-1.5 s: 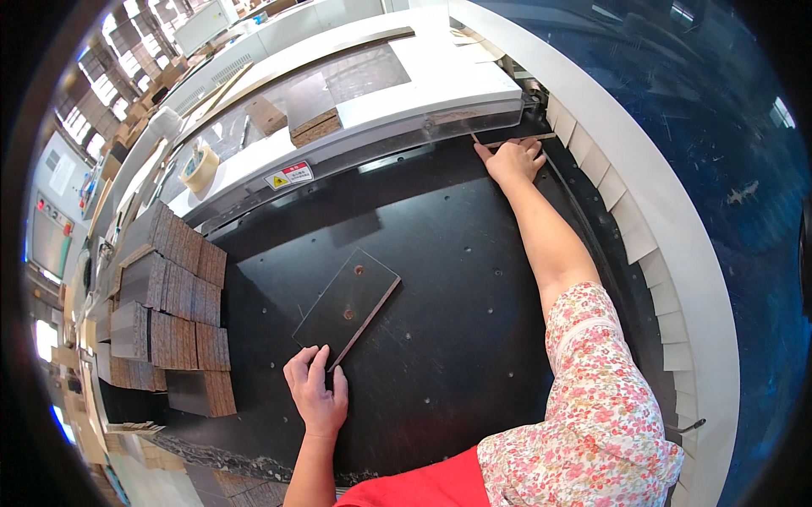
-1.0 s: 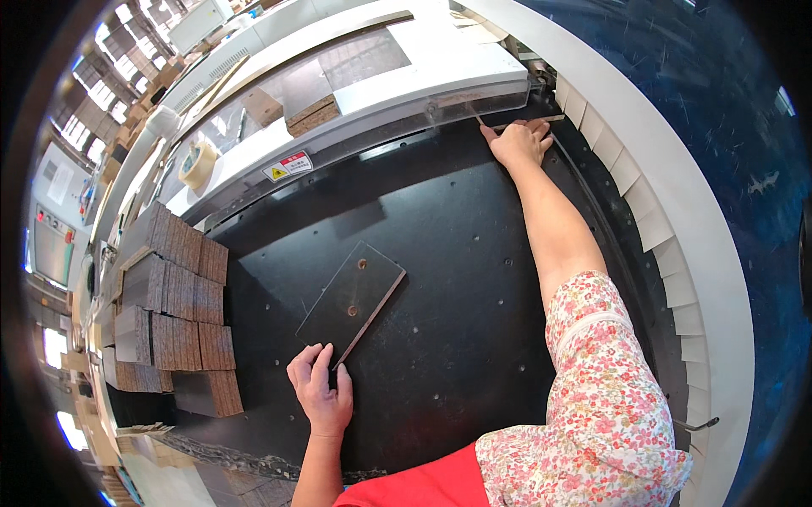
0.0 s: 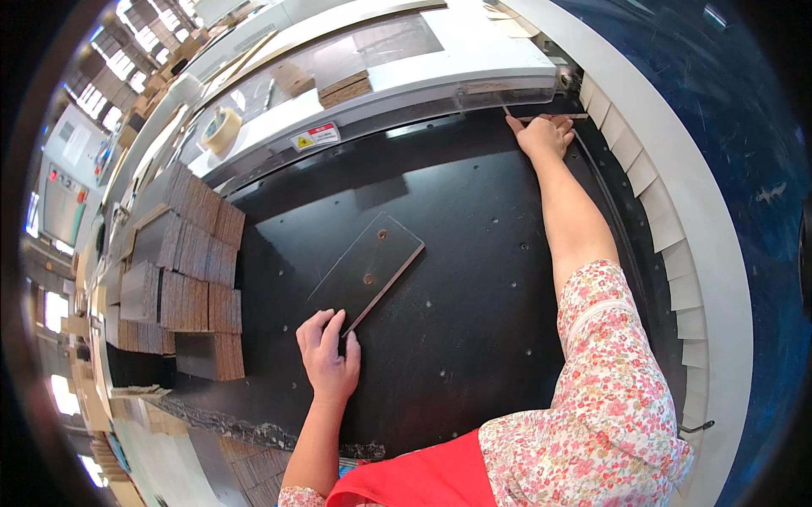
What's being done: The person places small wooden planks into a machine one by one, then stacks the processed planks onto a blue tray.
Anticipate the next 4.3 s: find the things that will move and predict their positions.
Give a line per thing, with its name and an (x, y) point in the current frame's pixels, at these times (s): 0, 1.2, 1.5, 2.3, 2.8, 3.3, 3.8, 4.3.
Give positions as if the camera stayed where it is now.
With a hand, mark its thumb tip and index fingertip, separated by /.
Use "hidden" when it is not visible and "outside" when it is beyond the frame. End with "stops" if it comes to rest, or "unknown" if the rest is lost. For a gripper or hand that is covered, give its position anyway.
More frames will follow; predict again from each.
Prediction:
small black plank with two drilled holes: (365, 274) (430, 255) (498, 199) (576, 145) (564, 144) (563, 151) (571, 159) (577, 167)
left hand: (348, 337)/(340, 316) (421, 287)/(389, 241) (495, 247)/(451, 198) (570, 161)/(566, 153) (568, 161)/(568, 156) (563, 174)/(574, 157) (562, 175)/(578, 161) (564, 184)/(579, 173)
right hand: (508, 120)/(550, 117) (449, 289)/(452, 254) (519, 286)/(526, 271) (544, 275)/(548, 269) (536, 273)/(540, 273) (529, 270)/(535, 272) stops

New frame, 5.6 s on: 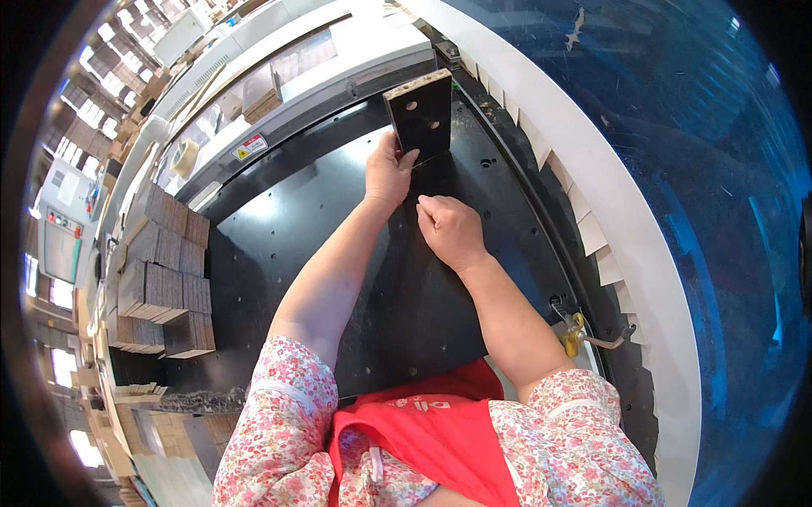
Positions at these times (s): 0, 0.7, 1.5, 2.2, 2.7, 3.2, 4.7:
small black plank with two drilled holes: (421, 118) (270, 219) outside (280, 489) stops
left hand: (412, 152)/(401, 138) (301, 243)/(294, 233) outside (299, 483)/(292, 494) (304, 482)/(288, 490) (311, 481)/(299, 496) (295, 456)/(294, 456)
right hand: (417, 208)/(418, 203) (415, 210)/(415, 201) (443, 168)/(447, 154) (453, 205)/(460, 191) (470, 186)/(472, 166) (485, 226)/(491, 212) (382, 257)/(388, 254)

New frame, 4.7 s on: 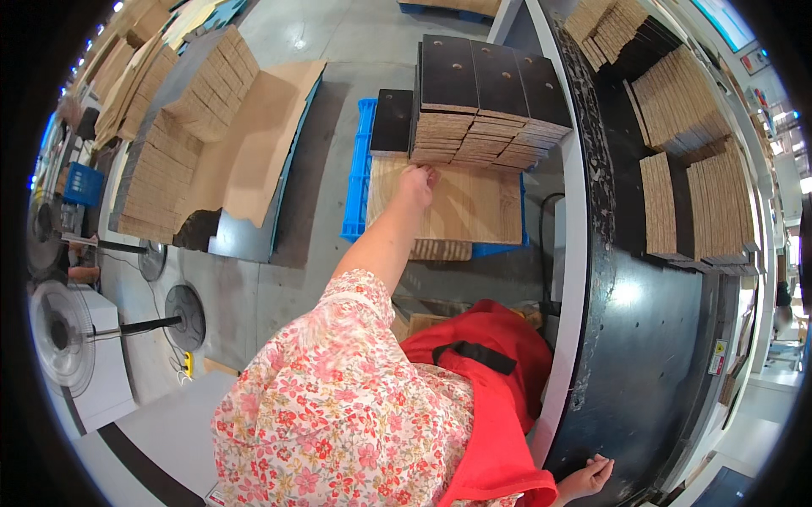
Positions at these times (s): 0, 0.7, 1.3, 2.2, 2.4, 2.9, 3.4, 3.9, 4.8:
left hand: (423, 168)/(420, 160) (436, 168)/(429, 157) (462, 173)/(457, 167) (461, 172)/(457, 161) (462, 169)/(457, 159) (460, 164)/(455, 156) (490, 174)/(488, 168) (488, 170)/(486, 162) (389, 155)/(383, 149)

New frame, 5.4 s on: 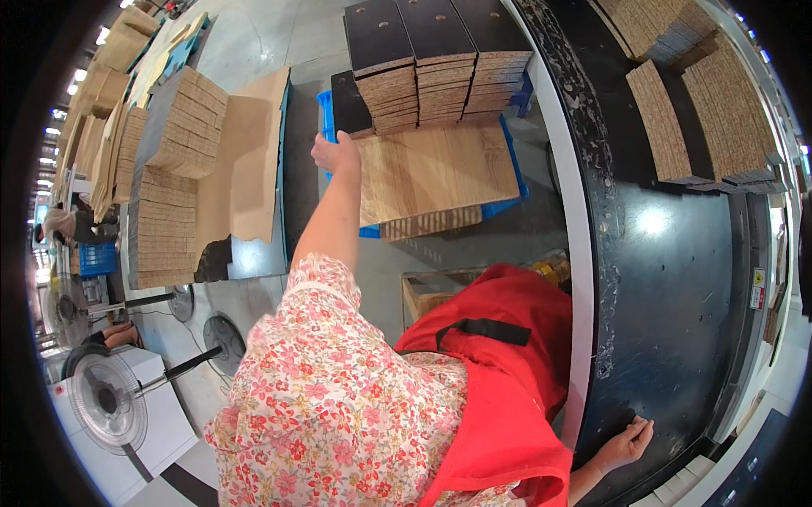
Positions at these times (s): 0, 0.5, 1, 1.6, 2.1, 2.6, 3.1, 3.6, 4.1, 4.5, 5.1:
left hand: (340, 135)/(326, 137) (341, 132)/(337, 134) (339, 130)/(336, 128) (335, 127)/(335, 132) (339, 132)/(333, 133) (343, 135)/(332, 134) (353, 144)/(327, 121) (355, 150)/(320, 131) (376, 168)/(363, 154) (383, 164)/(371, 149) (387, 164)/(372, 145)

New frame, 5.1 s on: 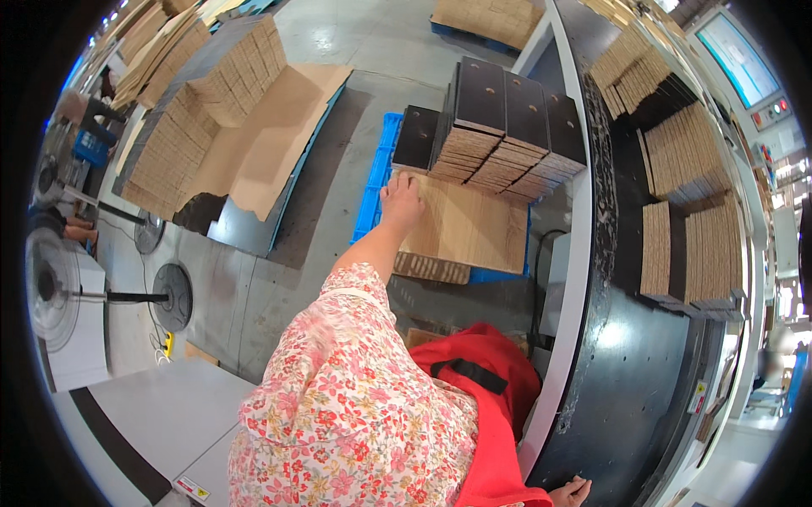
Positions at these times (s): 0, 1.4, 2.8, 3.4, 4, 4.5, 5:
small black plank with two drilled holes: hidden hidden (667, 464) (664, 446) (665, 437) (672, 414) (668, 417)
small plain black plank: (678, 251) (674, 256) (609, 472) (607, 469) (601, 474) (596, 474) outside
left hand: (419, 203)/(414, 181) (659, 277)/(659, 213) (590, 451)/(603, 456) (655, 428)/(674, 418) (647, 420)/(659, 414) (630, 384)/(645, 382) (631, 371)/(646, 376)
right hand: (583, 480)/(587, 479) (590, 471)/(587, 470) outside (581, 480)/(585, 481) (575, 484)/(584, 485) (572, 482)/(601, 468) outside

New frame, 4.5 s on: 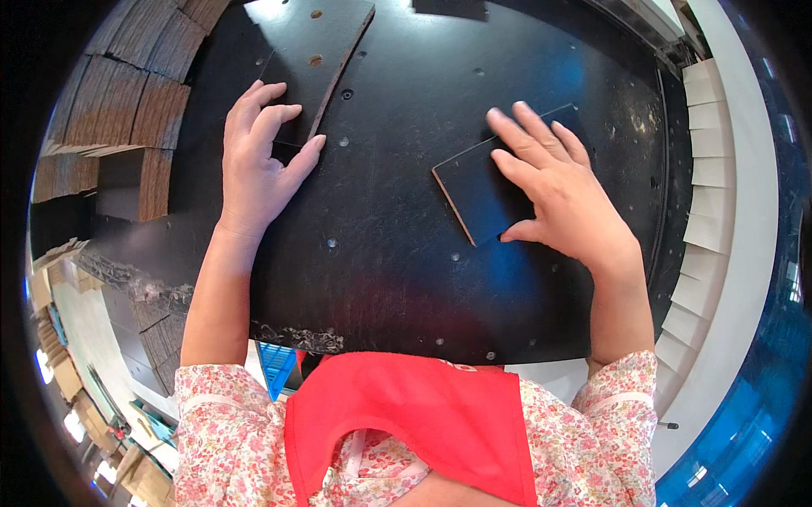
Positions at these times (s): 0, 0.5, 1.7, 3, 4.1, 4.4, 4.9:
small black plank with two drilled holes: (311, 66) (339, 54) (326, 77) (331, 51) (331, 46) (305, 61) (330, 67)
small plain black plank: (507, 177) (640, 205) (661, 243) (640, 59) (648, 46) (643, 50) (664, 52)
left hand: (309, 137)/(296, 110) (288, 139)/(291, 103) (292, 132)/(291, 99) (280, 145)/(288, 110) (270, 155)/(278, 118) (292, 146)/(299, 112) (335, 134)/(322, 91)
right hand: (513, 220)/(498, 161) (714, 233)/(663, 145) (727, 273)/(708, 194) (630, 78)/(626, 72) (604, 27)/(637, 56) (616, 40)/(641, 68) (491, 71)/(499, 61)

